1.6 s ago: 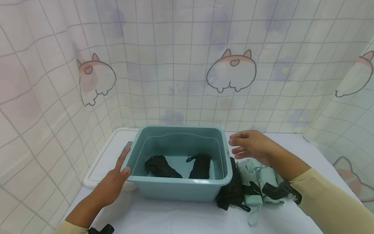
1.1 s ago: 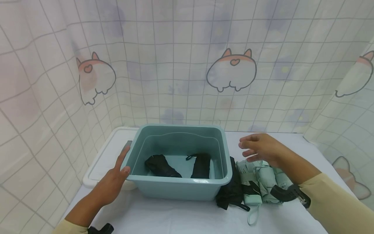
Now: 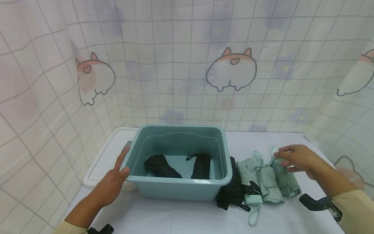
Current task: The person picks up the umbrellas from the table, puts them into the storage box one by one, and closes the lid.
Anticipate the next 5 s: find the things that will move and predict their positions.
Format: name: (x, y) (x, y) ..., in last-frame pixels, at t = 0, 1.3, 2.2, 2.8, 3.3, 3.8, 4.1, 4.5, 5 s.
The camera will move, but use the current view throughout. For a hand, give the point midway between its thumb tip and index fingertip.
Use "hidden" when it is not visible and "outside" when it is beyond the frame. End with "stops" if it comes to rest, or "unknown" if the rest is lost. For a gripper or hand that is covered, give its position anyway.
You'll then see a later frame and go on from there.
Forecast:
crumpled mint folded umbrella: (286, 177) (286, 177) (286, 176) (286, 176) (290, 170) (288, 166) (286, 162) (285, 159) (282, 153)
right hand: (273, 151) (283, 163) (280, 167) (283, 166) (289, 161) (287, 158) (284, 155) (283, 152) (277, 147)

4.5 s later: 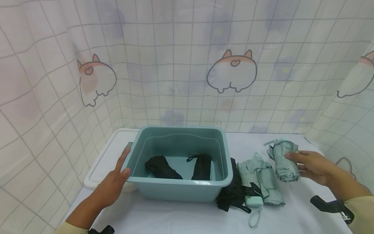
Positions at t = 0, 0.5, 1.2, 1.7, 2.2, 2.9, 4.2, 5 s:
crumpled mint folded umbrella: (285, 160) (282, 154) (276, 150) (272, 147) (265, 145) (256, 142) (240, 140) (228, 143)
right hand: (283, 154) (278, 148) (273, 143) (268, 141) (263, 139) (255, 134) (240, 132) (230, 135)

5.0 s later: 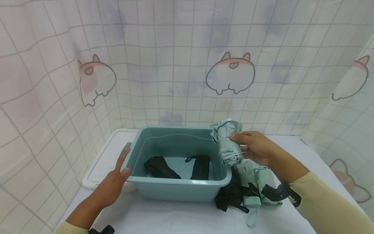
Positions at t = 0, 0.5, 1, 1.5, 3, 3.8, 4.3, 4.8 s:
crumpled mint folded umbrella: (228, 142) (220, 142) (186, 163) stops
right hand: (228, 135) (223, 136) (221, 135) (232, 137) (266, 160) (269, 171) (266, 174) (263, 176)

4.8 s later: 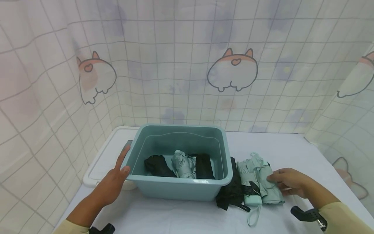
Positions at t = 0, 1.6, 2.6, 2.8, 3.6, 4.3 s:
neatly rolled mint umbrella: (271, 184) (280, 173) (278, 159) (276, 157) (265, 152) (252, 148)
right hand: (265, 175) (277, 165) (275, 153) (274, 151) (264, 145) (251, 140)

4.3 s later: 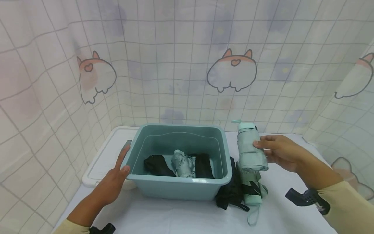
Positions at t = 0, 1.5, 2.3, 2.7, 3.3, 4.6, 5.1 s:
neatly rolled mint umbrella: (251, 148) (229, 147) (199, 165) stops
right hand: (250, 140) (228, 140) (230, 142) (239, 145) (251, 152) (257, 169) (252, 171)

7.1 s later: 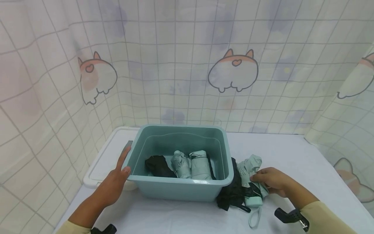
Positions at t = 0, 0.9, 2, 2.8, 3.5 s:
mint umbrella with black band: (251, 181) (258, 174) (265, 156) (260, 146) (248, 142)
right hand: (248, 175) (258, 167) (264, 149) (259, 139) (247, 135)

